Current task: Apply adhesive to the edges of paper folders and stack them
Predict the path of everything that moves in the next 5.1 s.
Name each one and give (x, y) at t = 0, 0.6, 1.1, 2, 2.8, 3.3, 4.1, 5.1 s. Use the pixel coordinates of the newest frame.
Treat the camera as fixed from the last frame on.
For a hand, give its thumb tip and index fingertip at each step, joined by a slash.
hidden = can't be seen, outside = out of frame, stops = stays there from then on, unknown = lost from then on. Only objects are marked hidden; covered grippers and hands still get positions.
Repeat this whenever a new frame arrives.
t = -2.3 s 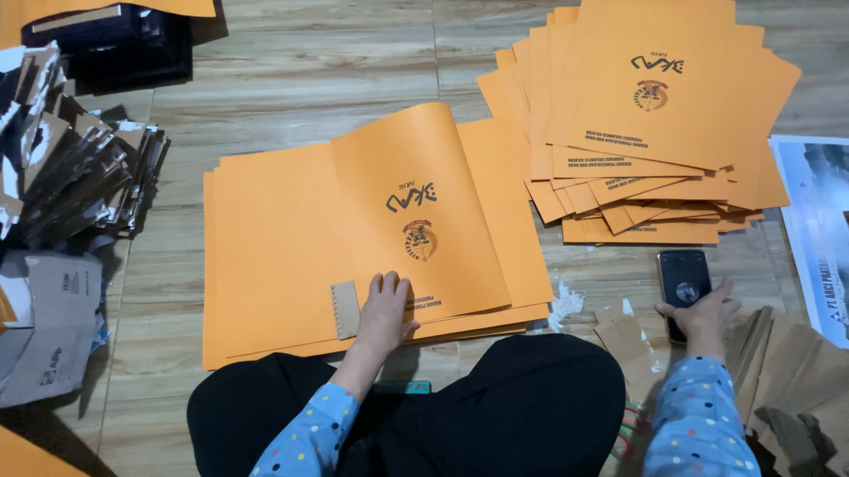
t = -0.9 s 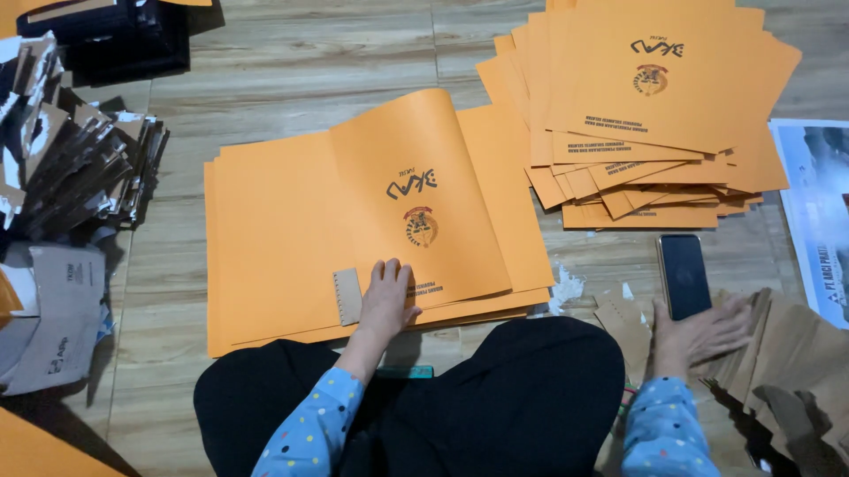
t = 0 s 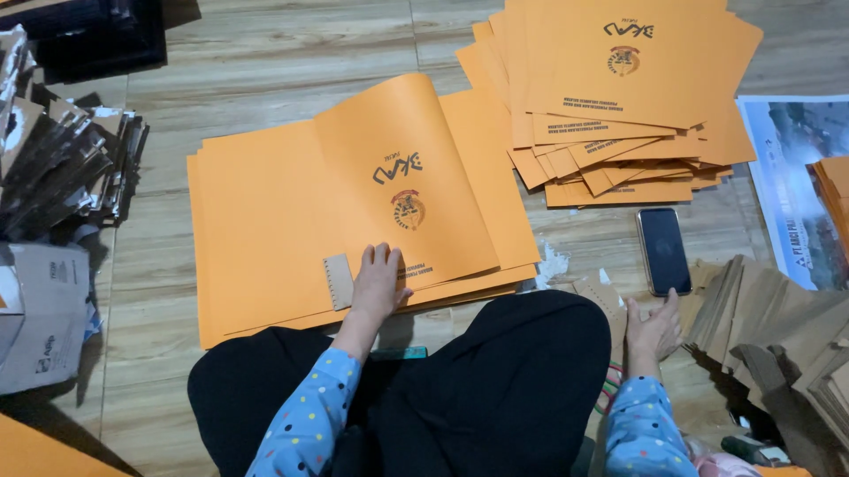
left hand: (408, 292)/(395, 253) (409, 293)/(395, 255) (409, 293)/(395, 256) (409, 292)/(396, 253) (410, 293)/(396, 258) (409, 293)/(396, 261) (410, 297)/(396, 257) (339, 320)/(326, 264)
right hand: (631, 302)/(673, 290) (629, 299)/(688, 273) (629, 298)/(709, 287) (631, 300)/(666, 288) (637, 284)/(687, 249) (613, 256)/(690, 235) (402, 263)/(406, 228) (396, 267)/(402, 231)

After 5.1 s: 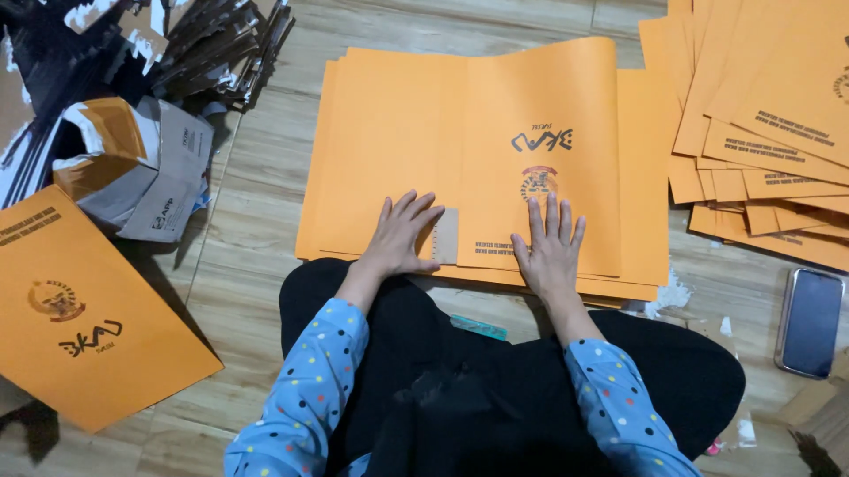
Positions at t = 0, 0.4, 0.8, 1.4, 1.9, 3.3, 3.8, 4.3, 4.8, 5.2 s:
left hand: (438, 270)/(442, 209) (437, 266)/(444, 210) (437, 266)/(446, 212) (439, 266)/(439, 191) (440, 265)/(442, 193) (440, 264)/(444, 195) (442, 264)/(450, 225) (463, 264)/(449, 230) stops
right hand: (511, 236)/(531, 200) (512, 233)/(530, 198) (514, 230)/(531, 196) (515, 229)/(531, 197) (517, 228)/(533, 196) (516, 227)/(534, 195) (515, 227)/(534, 196) (514, 227)/(534, 194) (534, 214)/(599, 185) (538, 218)/(596, 185)

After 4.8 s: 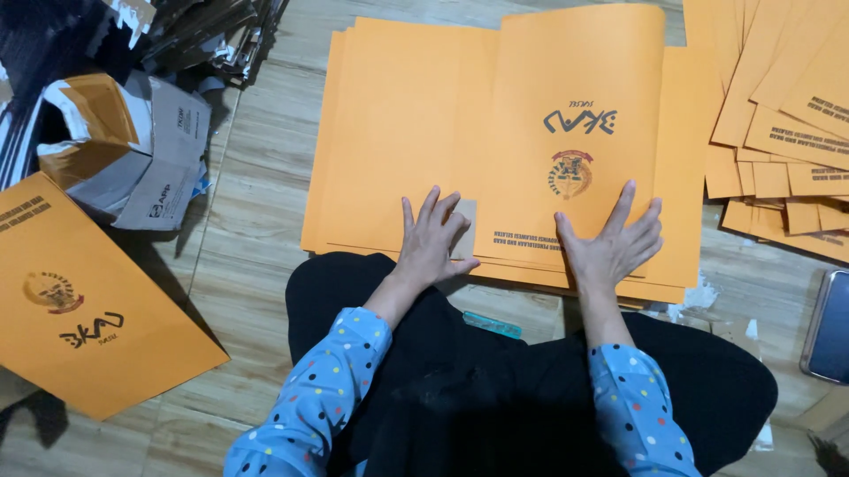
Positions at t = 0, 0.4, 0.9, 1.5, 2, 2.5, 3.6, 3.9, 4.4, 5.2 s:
right hand: (556, 212)/(630, 184) (560, 218)/(627, 184) (587, 208)/(634, 173) (584, 205)/(614, 162) (587, 203)/(616, 161) (585, 200)/(617, 159) stops

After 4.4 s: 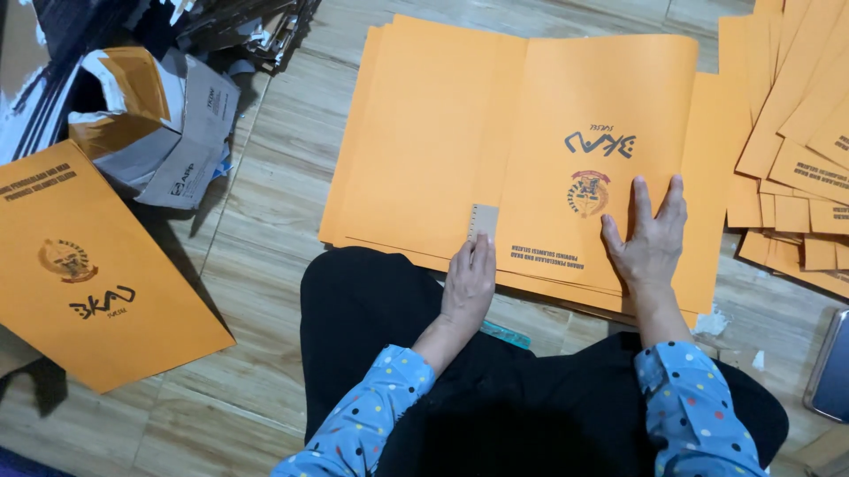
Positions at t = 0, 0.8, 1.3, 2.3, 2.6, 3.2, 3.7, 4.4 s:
left hand: (485, 258)/(490, 243) (496, 263)/(489, 243) (496, 264)/(489, 242) (495, 263)/(487, 242) (495, 263)/(488, 243) (498, 268)/(495, 250) (502, 251)/(494, 248) (504, 271)/(500, 247)

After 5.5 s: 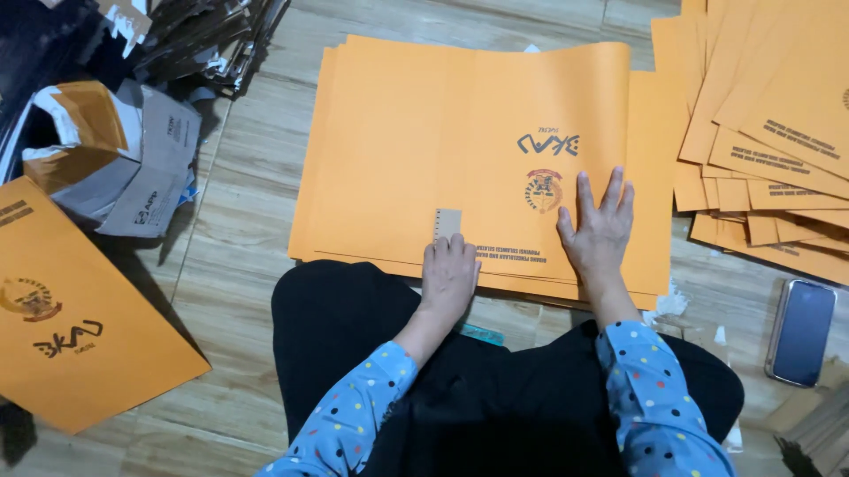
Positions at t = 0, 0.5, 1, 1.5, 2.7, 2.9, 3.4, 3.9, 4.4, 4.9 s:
orange printed paper folder: (515, 160) (516, 159) (519, 155) (519, 157) (516, 162) (520, 161) (519, 170) (509, 172) (511, 161) (484, 135)
teal lighter: (482, 334) (482, 334) (482, 334) (482, 334) (482, 334) (482, 334) (482, 334) (502, 316) (526, 295) (554, 271)
left hand: (477, 263)/(466, 250) (531, 249)/(553, 223) (531, 251)/(564, 218) (537, 248)/(562, 219) (539, 241)/(562, 222) (528, 263)/(562, 233) (473, 370)/(467, 358) (510, 298)/(512, 283) (597, 280)/(614, 277) (500, 235)/(522, 210)
right hand: (562, 206)/(582, 175) (566, 212)/(594, 175) (616, 254)/(689, 214) (621, 151)/(704, 131) (611, 286)/(676, 229) (619, 282)/(680, 234) (524, 306)/(531, 295) (492, 307)/(491, 306) (509, 323)/(502, 304) (557, 284)/(563, 266)

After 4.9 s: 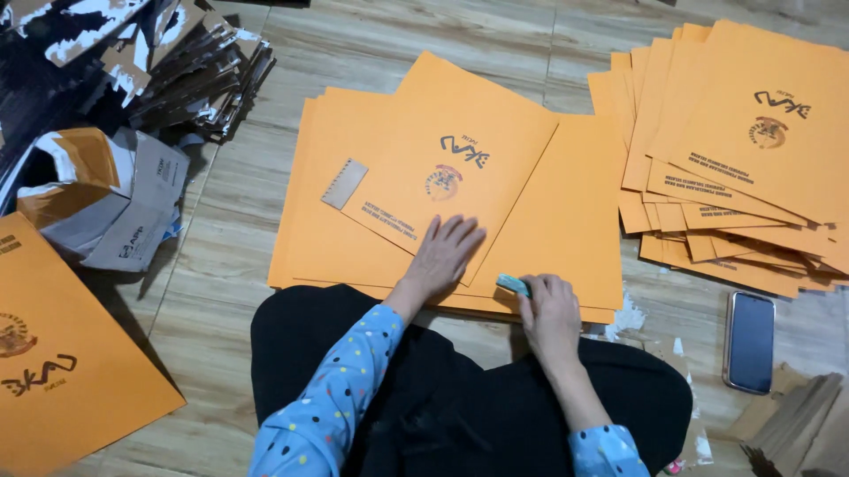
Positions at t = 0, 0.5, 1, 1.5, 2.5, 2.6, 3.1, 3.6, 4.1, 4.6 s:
orange printed paper folder: (448, 168) (446, 160) (443, 153) (442, 156) (444, 152) (446, 152) (446, 152) (692, 89) (654, 128) (745, 134)
small notched cardboard strip: (345, 183) (345, 183) (345, 183) (345, 183) (345, 183) (345, 183) (345, 183) (345, 183) (345, 183) (477, 186)
teal lighter: (515, 285) (509, 196) (558, 116) (466, 281) (465, 288) (467, 315) (486, 341) stops
left hand: (467, 257)/(485, 233) (461, 245)/(472, 215) (455, 239)/(468, 209) (447, 242)/(458, 207) (450, 235)/(454, 200) (448, 235)/(453, 202) (448, 230)/(447, 198) (399, 205)/(396, 180) (467, 224)/(467, 188) (467, 209)/(467, 172)
right hand: (520, 299)/(524, 282) (516, 212)/(522, 206) (564, 134)/(573, 123) (477, 293)/(478, 281) (475, 288)/(479, 287) (475, 316)/(481, 308) (465, 248)/(469, 251) (787, 194)/(801, 172) (748, 225)/(755, 212) (661, 233)/(693, 223)

